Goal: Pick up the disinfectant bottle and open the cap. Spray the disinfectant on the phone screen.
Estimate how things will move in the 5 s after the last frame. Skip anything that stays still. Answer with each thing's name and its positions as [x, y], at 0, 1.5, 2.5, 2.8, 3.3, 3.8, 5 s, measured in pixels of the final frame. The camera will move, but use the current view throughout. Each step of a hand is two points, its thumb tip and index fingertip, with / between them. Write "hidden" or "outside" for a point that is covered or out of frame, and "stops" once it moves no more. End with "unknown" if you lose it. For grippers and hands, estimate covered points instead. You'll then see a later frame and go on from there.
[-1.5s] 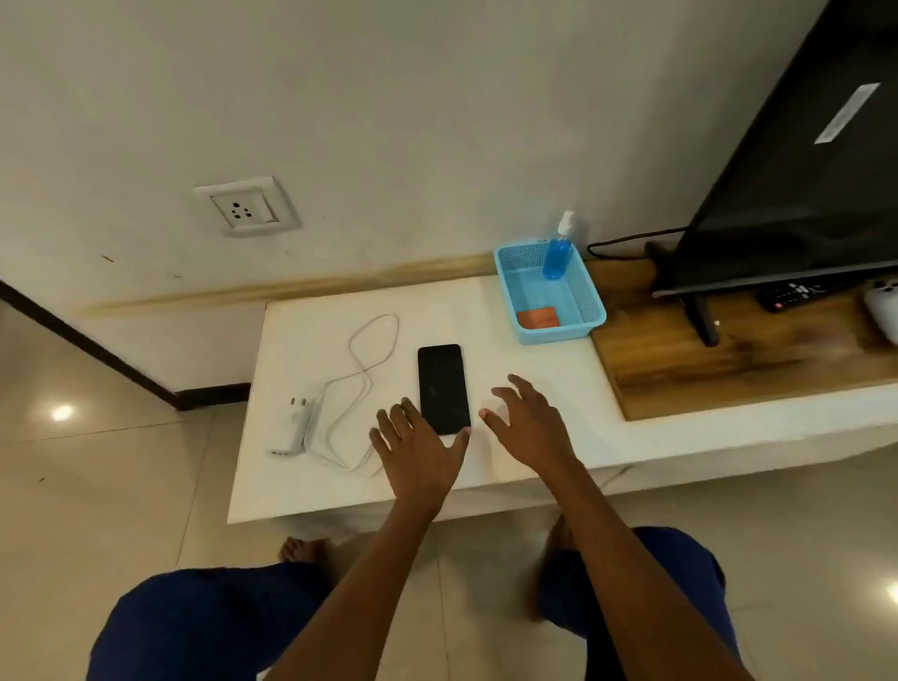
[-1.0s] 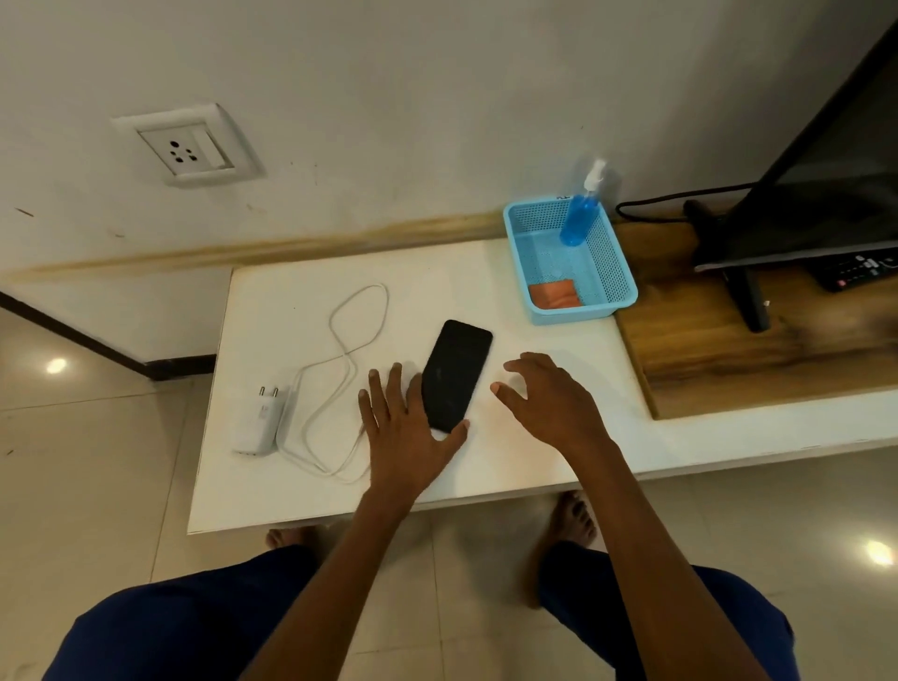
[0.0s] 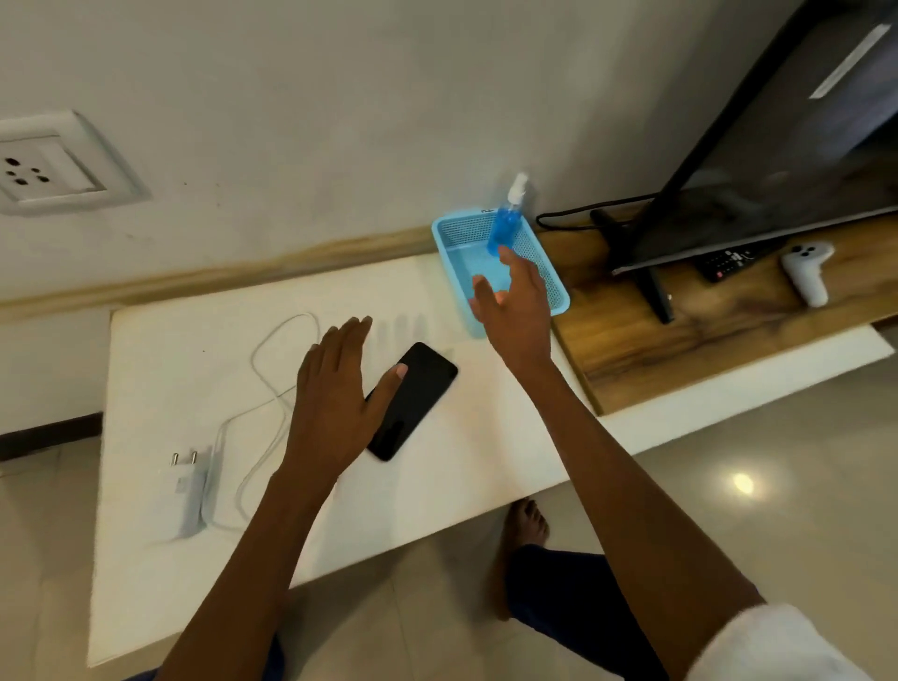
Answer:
blue disinfectant spray bottle: [507, 225] [416, 370] [413, 395] [419, 401] [421, 409] [425, 414] [479, 389]
clear plastic bottle cap: [521, 183] [380, 344] [383, 381] [385, 386] [386, 398] [396, 400] [386, 337]
left hand: [394, 365]/[362, 320] [319, 353]/[321, 329] [374, 386]/[388, 364] [372, 390]/[387, 372] [370, 400]/[383, 378] [382, 401]/[396, 384] [388, 346]/[391, 327]
right hand: [479, 277]/[503, 254] [396, 385]/[398, 348] [394, 395]/[400, 398] [392, 399]/[390, 382] [387, 409]/[388, 390] [400, 417]/[400, 399] [456, 387]/[448, 356]

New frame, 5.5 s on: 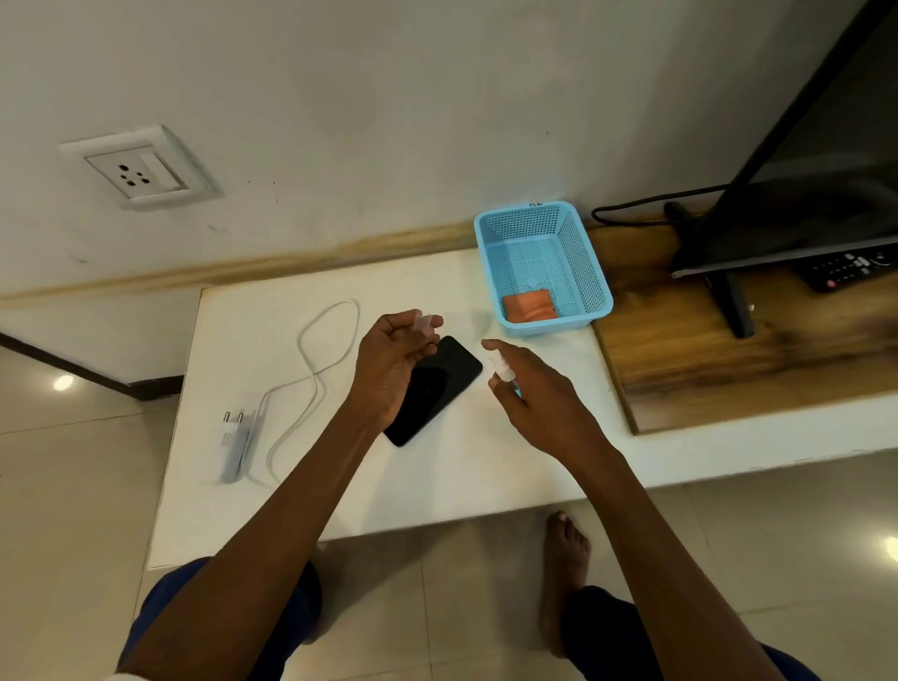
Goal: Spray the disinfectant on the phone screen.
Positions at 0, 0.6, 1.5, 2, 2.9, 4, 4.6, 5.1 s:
blue disinfectant spray bottle: [512, 385] [523, 378] [521, 395] [464, 390] [451, 384] [439, 402] [450, 395] [475, 385]
clear plastic bottle cap: [422, 324] [450, 295] hidden hidden hidden [456, 307] stops
left hand: [427, 321]/[422, 316] [461, 304]/[460, 291] [376, 349]/[381, 337] [354, 358]/[360, 347] [401, 427]/[366, 366] [407, 442]/[367, 394] stops
right hand: [490, 380]/[485, 344] [500, 367]/[496, 335] [490, 341]/[502, 314] [456, 352]/[446, 320] [425, 382]/[425, 325] [424, 404]/[421, 366] [434, 396]/[434, 354] [458, 382]/[460, 348]

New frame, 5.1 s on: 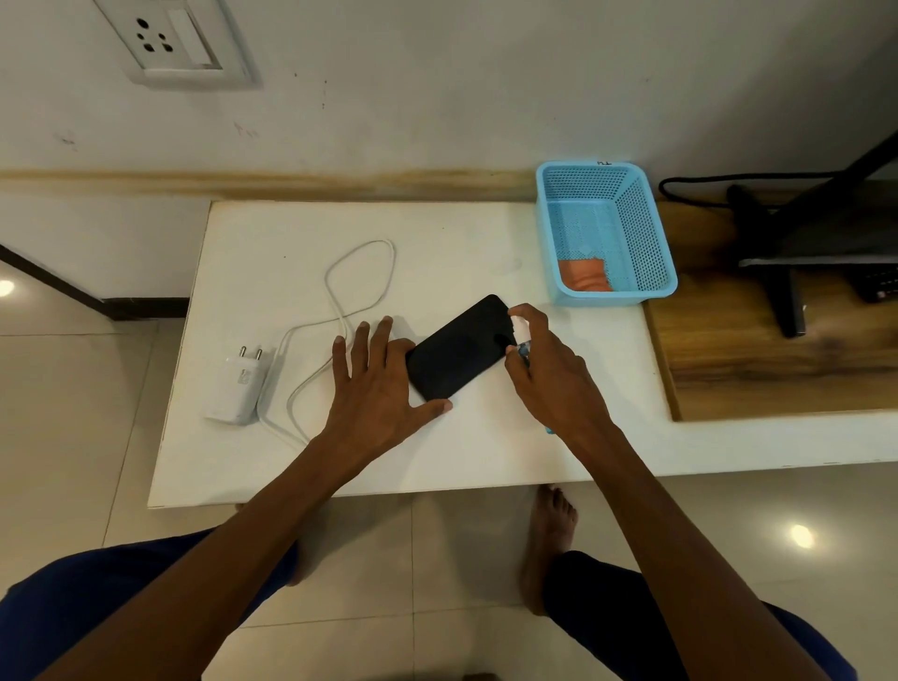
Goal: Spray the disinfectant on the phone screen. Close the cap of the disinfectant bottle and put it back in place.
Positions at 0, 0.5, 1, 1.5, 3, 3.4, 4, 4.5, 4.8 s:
blue disinfectant spray bottle: [526, 352] [529, 349] [553, 338] [588, 324] [453, 312] [438, 305] [447, 319] [482, 312] [572, 300]
clear plastic bottle cap: [512, 264] [512, 264] [512, 264] [512, 264] [384, 247] [383, 256] [400, 271] [450, 247] [578, 237]
left hand: [447, 399]/[405, 341] [448, 401]/[407, 341] [449, 355]/[429, 326] [491, 272]/[487, 256] [389, 254]/[382, 240] [376, 259]/[377, 254] [393, 271]/[396, 268] [426, 253]/[431, 232] [513, 308]/[507, 272]
right hand: [508, 347]/[514, 310] [511, 343]/[521, 300] [529, 343]/[543, 289] [579, 312]/[606, 272] [428, 311]/[440, 273] [415, 310]/[426, 265] [422, 319]/[431, 280] [464, 289]/[468, 267] [564, 281]/[579, 254]

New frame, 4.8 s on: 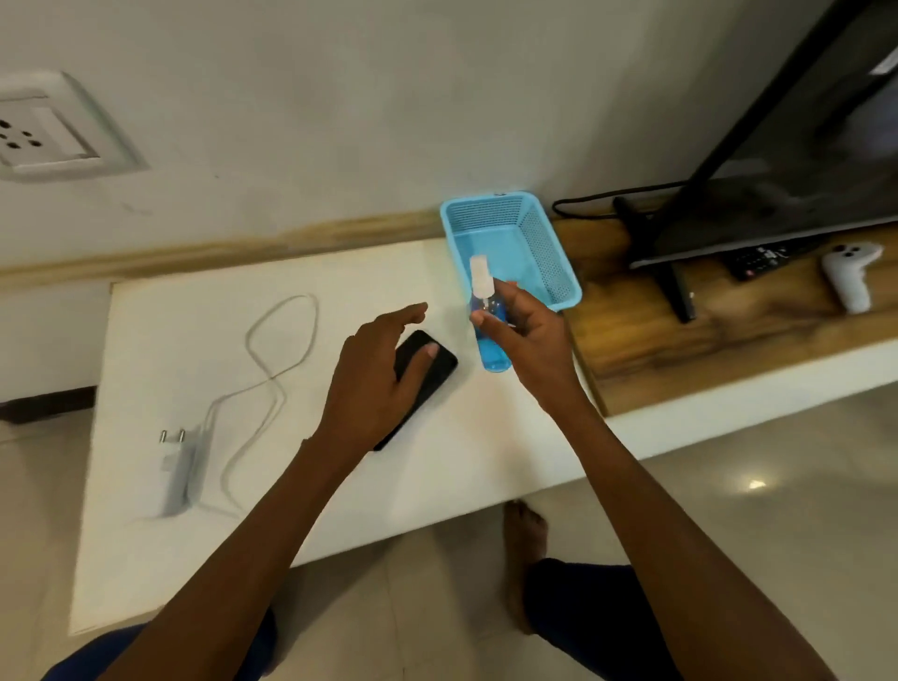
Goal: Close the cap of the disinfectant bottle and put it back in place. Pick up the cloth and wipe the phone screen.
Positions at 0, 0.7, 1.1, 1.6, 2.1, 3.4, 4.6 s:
black smartphone: [417, 382] [417, 382] [417, 382] [417, 382] [417, 382] [417, 382] [391, 390]
blue disinfectant spray bottle: [490, 324] [659, 317] stops
clear plastic bottle cap: [480, 268] [706, 288] [695, 280] stops
small orange cloth: [500, 298] [500, 298] [500, 298] [500, 298] [500, 298] [424, 336] [431, 357]
left hand: [431, 344]/[422, 310] [520, 381]/[485, 314] [519, 379]/[485, 312] [501, 349]/[471, 302] [444, 336]/[420, 291] [352, 383]/[341, 358] [389, 441]/[334, 378]
right hand: [475, 311]/[486, 283] [667, 311]/[689, 297] [663, 308]/[689, 289] [585, 298]/[597, 309] [516, 286]/[501, 271] [458, 352]/[426, 317] [438, 346]/[438, 360]

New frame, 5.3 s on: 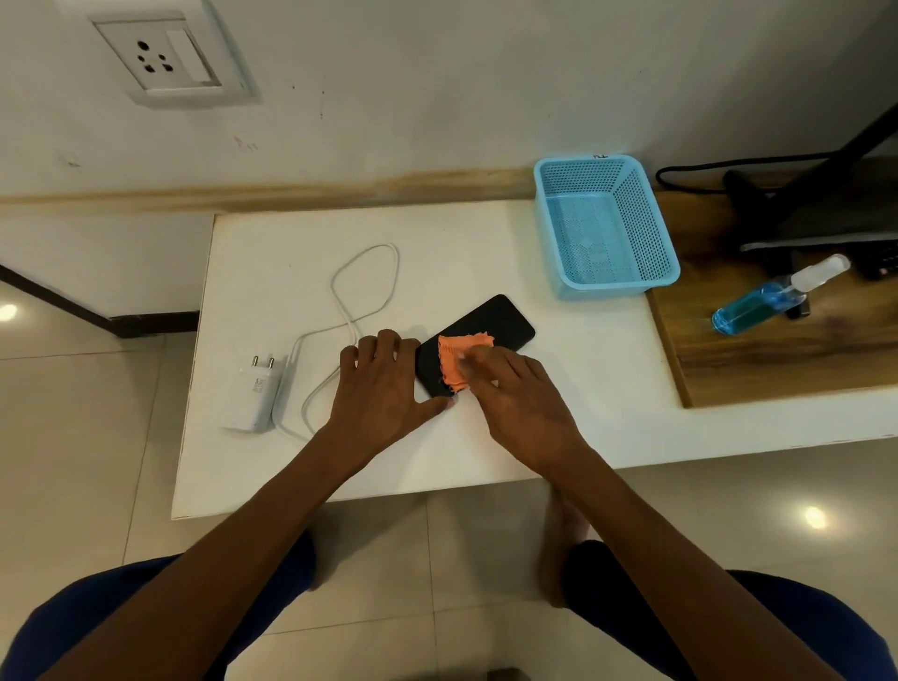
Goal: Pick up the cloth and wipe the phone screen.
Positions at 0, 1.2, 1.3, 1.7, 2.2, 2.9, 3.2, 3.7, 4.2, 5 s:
black smartphone: [477, 341] [472, 348] [472, 348] [476, 345] [468, 346] [465, 342] [453, 352] [463, 353] [470, 349] [469, 345]
small orange cloth: [463, 358] [515, 322] [514, 323] [460, 355] [511, 313] [432, 337] [495, 302] [507, 327] [457, 341] [435, 330]
right hand: [489, 398]/[470, 357] [500, 371]/[512, 319] [494, 373]/[506, 321] [453, 412]/[456, 356] [495, 355]/[506, 306] [424, 393]/[421, 342] [477, 344]/[489, 300] [488, 377]/[497, 325] [446, 397]/[451, 348] [421, 380]/[429, 332]

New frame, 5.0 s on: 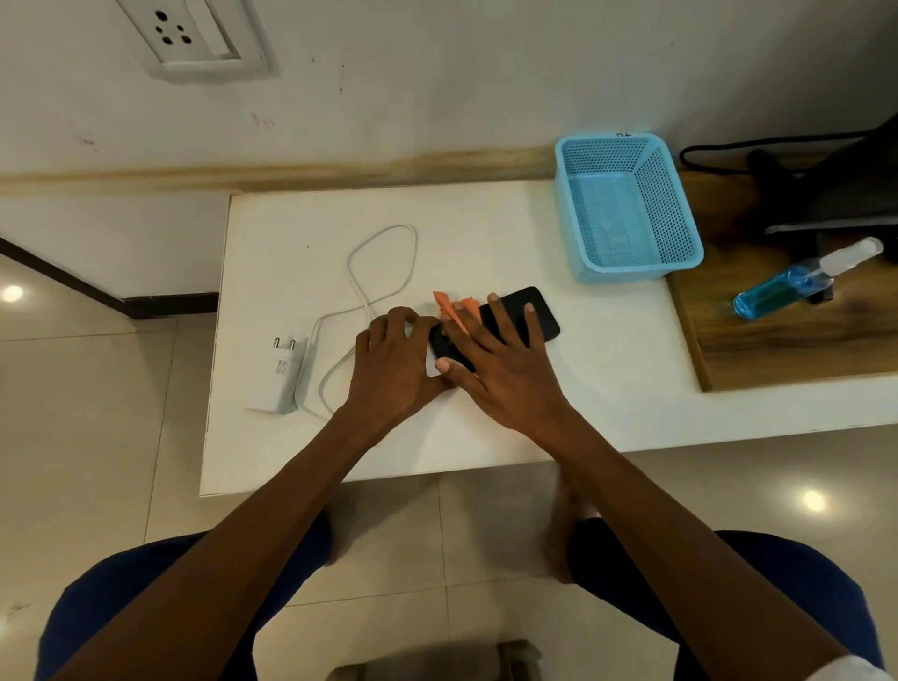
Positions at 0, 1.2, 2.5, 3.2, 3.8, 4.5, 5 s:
small orange cloth: [456, 312] [549, 329] [480, 337] [538, 303] [477, 300] [533, 290] [525, 331]
right hand: [444, 362]/[449, 314] [528, 387]/[542, 328] [460, 398]/[468, 343] [514, 346]/[531, 296] [455, 352]/[465, 301] [508, 332]/[528, 279] [510, 391]/[515, 332]

